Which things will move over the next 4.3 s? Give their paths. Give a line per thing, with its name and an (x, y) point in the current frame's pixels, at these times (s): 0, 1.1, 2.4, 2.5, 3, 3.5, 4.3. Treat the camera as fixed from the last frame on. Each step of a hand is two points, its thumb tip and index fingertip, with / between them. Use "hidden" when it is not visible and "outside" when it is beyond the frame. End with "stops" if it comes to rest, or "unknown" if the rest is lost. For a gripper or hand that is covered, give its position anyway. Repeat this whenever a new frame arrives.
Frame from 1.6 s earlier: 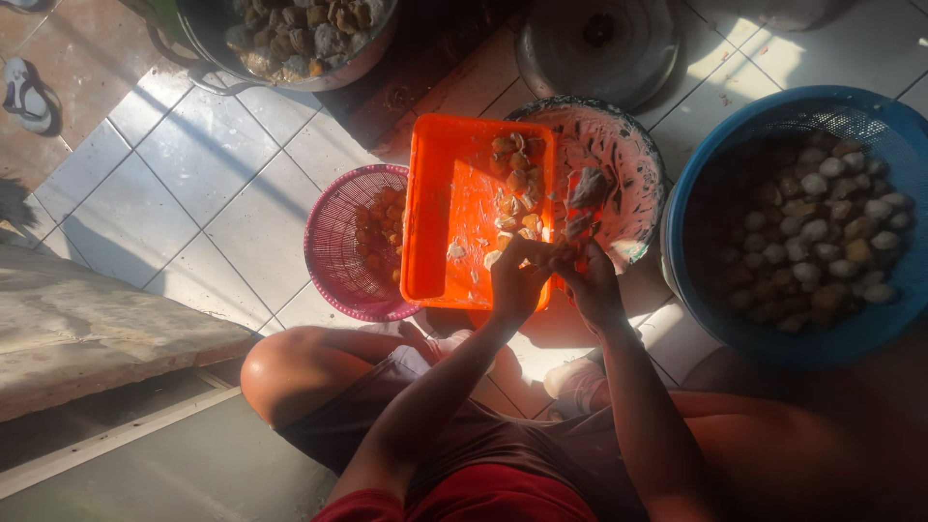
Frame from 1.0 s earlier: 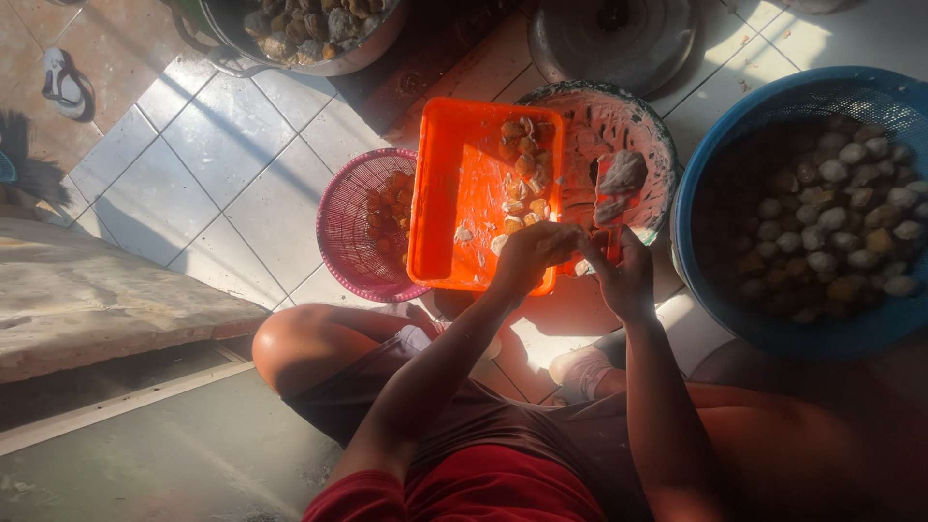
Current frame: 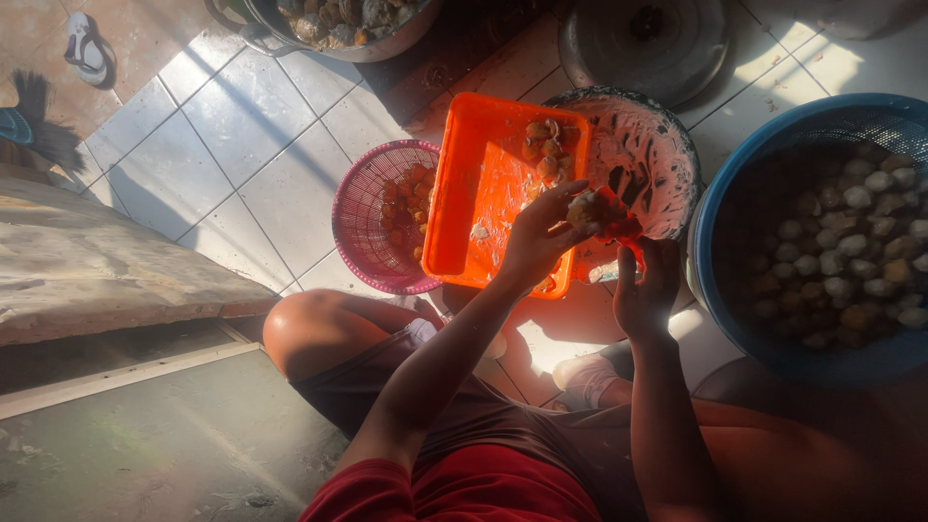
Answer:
orange plastic spatula: (619, 223) (582, 217) (624, 194) (624, 190) (627, 151) (625, 183) (614, 207)
fried tofu piece: hidden hidden hidden hidden (405, 225) (530, 198) (571, 193)
left hand: (594, 228)/(583, 179) (589, 218)/(564, 147) (427, 229)/(413, 226) (431, 229)/(415, 226) (405, 223)/(400, 221) (537, 203)/(532, 190) (570, 192)/(576, 192)
right hand: (626, 248)/(627, 239) (594, 260)/(573, 269) (625, 193)/(618, 190) (626, 182)/(618, 181) (630, 163)/(622, 163) (598, 217)/(606, 216) (625, 233)/(602, 249)

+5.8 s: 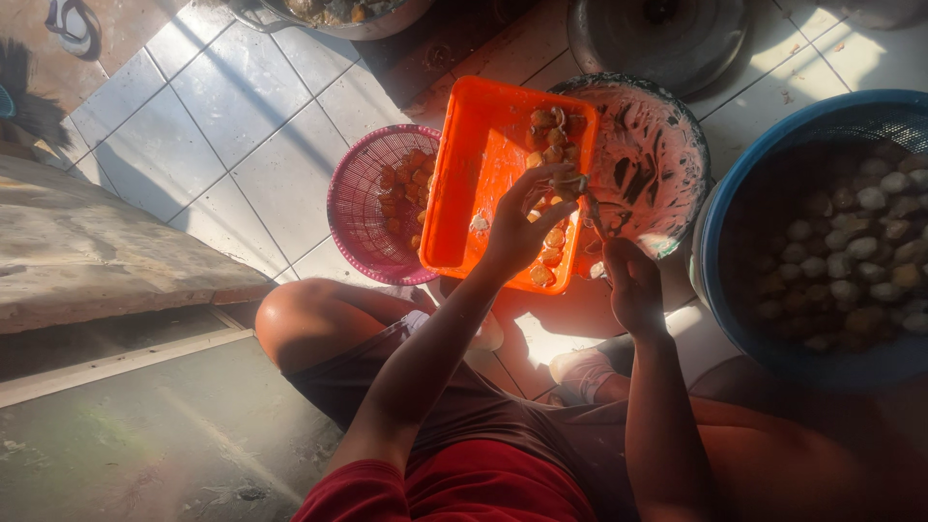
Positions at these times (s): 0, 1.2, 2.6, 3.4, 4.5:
orange plastic spatula: (593, 215) (608, 215) (634, 189) (612, 212) (611, 216)
fried tofu piece: hidden hidden (510, 184) (578, 179) (577, 197)
left hand: (574, 206)/(568, 167) (438, 246)/(423, 232) (516, 185)/(520, 170) (579, 178)/(573, 173) (574, 203)/(584, 170)
right hand: (613, 245)/(605, 259) (620, 211)/(616, 209) (601, 234)/(610, 234) (626, 236)/(607, 251) (636, 247)/(635, 240)

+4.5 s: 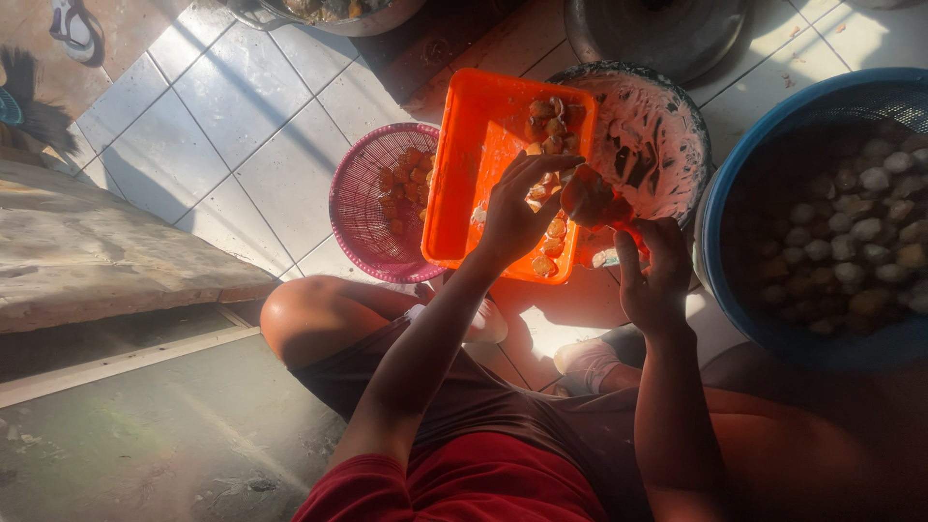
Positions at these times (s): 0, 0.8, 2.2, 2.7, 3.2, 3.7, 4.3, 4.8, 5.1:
orange plastic spatula: (603, 207) (660, 191) (631, 130) (648, 156) (653, 178) (660, 185) (617, 202) (621, 200) (596, 206)
fried tofu piece: (568, 188) (521, 179) hidden hidden hidden hidden hidden hidden hidden
fried tofu piece: hidden hidden hidden (430, 163) (607, 226) (612, 230) (579, 181) (595, 188) (549, 177)
left hand: (567, 194)/(575, 163) (529, 180)/(520, 180) (436, 229)/(438, 224) (444, 158)/(432, 150) (602, 230)/(600, 211) (592, 219)/(601, 217) (560, 179)/(568, 176) (583, 209)/(575, 169) (560, 188)/(547, 153)
right hand: (628, 236)/(627, 230) (667, 215)/(634, 230) (638, 144)/(631, 144) (619, 192)/(620, 197) (607, 229)/(614, 222) (626, 226)/(623, 228) (631, 229)/(605, 244) (628, 227)/(627, 221) (621, 233)/(627, 224)

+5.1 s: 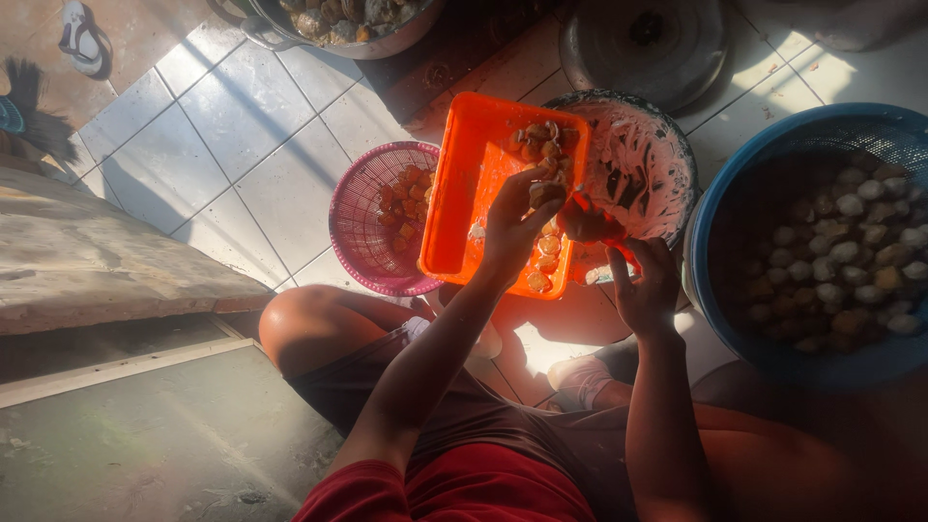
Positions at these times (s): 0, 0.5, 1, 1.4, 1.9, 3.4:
orange plastic spatula: (592, 223) (673, 211) (641, 215) (615, 206) (626, 152) (621, 205)
fried tofu piece: (547, 194) (512, 187) (521, 169) (521, 169) (521, 169) hidden
left hand: (557, 206)/(545, 172) (524, 186)/(501, 170) (410, 199)/(394, 194) (425, 234)/(418, 219) (405, 206)/(401, 205) (586, 242)/(578, 242)
right hand: (614, 250)/(620, 242) (670, 237)/(637, 245) (634, 234)/(630, 228) (618, 195)/(613, 193) (622, 183)/(618, 177) (587, 254)/(588, 241)

